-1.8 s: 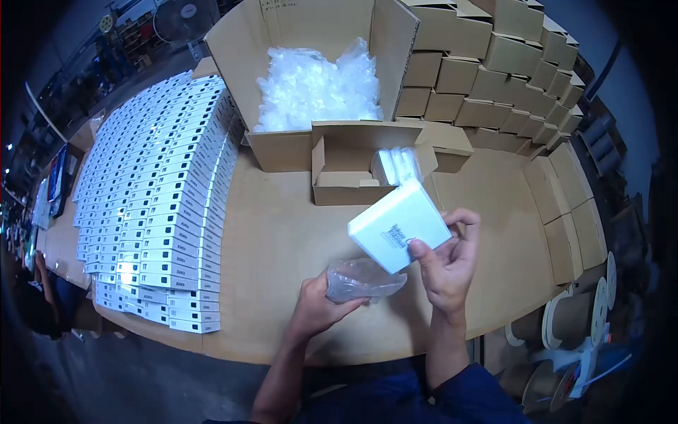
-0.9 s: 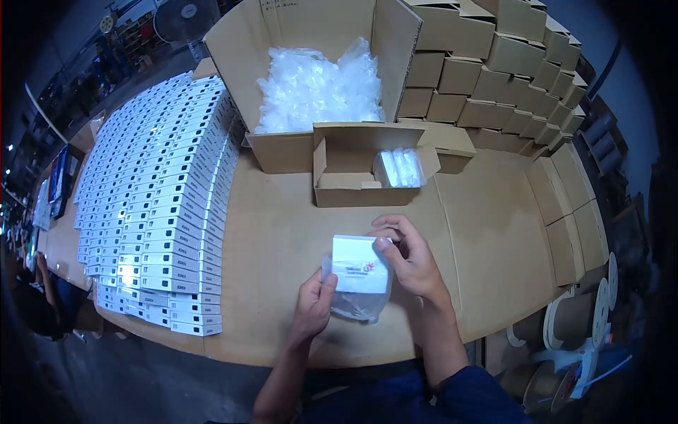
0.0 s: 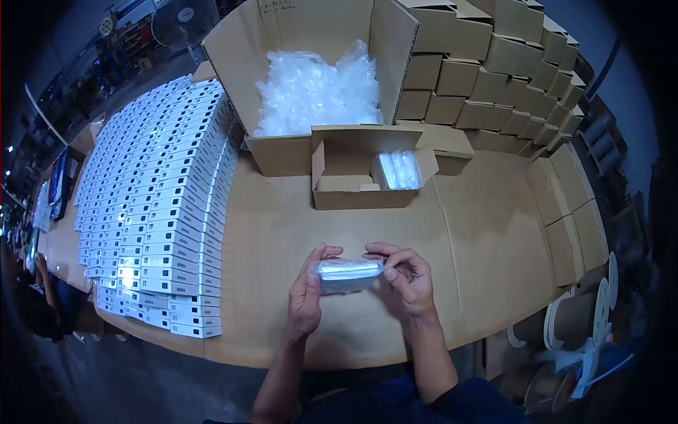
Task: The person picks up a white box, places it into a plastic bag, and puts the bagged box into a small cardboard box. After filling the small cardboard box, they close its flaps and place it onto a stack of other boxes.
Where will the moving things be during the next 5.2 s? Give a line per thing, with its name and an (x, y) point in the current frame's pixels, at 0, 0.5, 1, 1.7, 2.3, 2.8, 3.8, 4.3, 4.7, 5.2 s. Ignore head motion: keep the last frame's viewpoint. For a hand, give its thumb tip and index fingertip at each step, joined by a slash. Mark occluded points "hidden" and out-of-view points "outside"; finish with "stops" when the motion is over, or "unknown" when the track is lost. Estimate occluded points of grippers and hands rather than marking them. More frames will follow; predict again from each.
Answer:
white box with logo: (349, 272) (353, 275) (350, 273) (357, 274) (399, 215) (396, 165) (376, 171) stops
clear plastic bag: (349, 276) (349, 273) (350, 268) (355, 274) (395, 212) (395, 162) (376, 169) stops
left hand: (312, 272)/(325, 245) (333, 271)/(343, 261) (317, 262)/(336, 264) (345, 283)/(348, 268) (355, 238)/(350, 207) (369, 218)/(367, 190) (348, 237)/(366, 204) (315, 270)/(311, 266) (181, 325)/(160, 310) (139, 320)/(119, 300)
right hand: (384, 276)/(384, 257) (358, 284)/(358, 264) (369, 287)/(365, 270) (366, 285)/(366, 265) (420, 233)/(425, 230) (410, 190)/(417, 186) (384, 193)/(385, 184) (367, 233)/(359, 222) (229, 305)/(196, 285) (165, 308)/(129, 289)

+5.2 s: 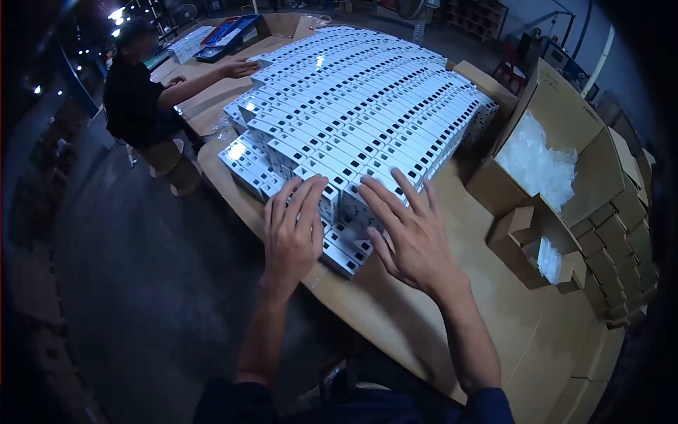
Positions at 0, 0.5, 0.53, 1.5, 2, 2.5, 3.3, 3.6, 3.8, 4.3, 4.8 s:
white box with logo: (317, 193) (313, 215) (310, 219) (514, 245) (556, 186) (550, 160) (558, 226) (531, 279) (508, 311) (506, 322) (513, 324)
clear plastic bag: hidden hidden hidden hidden hidden (556, 143) (578, 211) (543, 289) (525, 293) (513, 302) (500, 316)
left hand: (315, 213)/(324, 181) (292, 234)/(298, 212) (290, 239)/(296, 218) (532, 223)/(537, 215) (540, 155)/(542, 149) (559, 124)/(555, 120) (584, 206)/(590, 189) (558, 270)/(551, 265) (544, 263)/(534, 267) (487, 303)/(491, 285) (497, 327)/(499, 306)
right hand: (378, 230)/(364, 184) (359, 217)/(343, 154) (360, 218)/(343, 157) (554, 242)/(548, 233) (570, 186)/(569, 175) (551, 157)/(560, 157) (574, 231)/(578, 229) (546, 295)/(546, 294) (522, 321)/(519, 321) (518, 325)/(516, 327) (527, 337)/(533, 325)

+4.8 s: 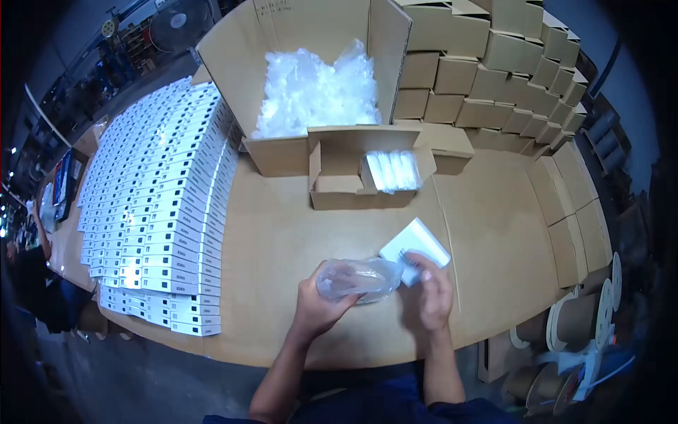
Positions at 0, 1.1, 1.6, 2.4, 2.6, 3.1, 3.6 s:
white box with logo: (414, 251) (370, 266) (344, 257) (354, 271) (354, 275) stops
clear plastic bag: (358, 279) (360, 293) (347, 289) (348, 270) (348, 275) (351, 267) (348, 275)
left hand: (361, 292)/(349, 271) (362, 302)/(353, 271) (318, 271)/(329, 256) (333, 272)/(334, 245) (335, 273)/(343, 262) (321, 260)/(337, 261) (341, 285)/(336, 252)
right hand: (415, 275)/(413, 257) (383, 255)/(394, 242) (382, 268)/(379, 257) (360, 279)/(363, 252) (362, 279)/(359, 268) (361, 292)/(354, 274) (361, 287)/(360, 268)

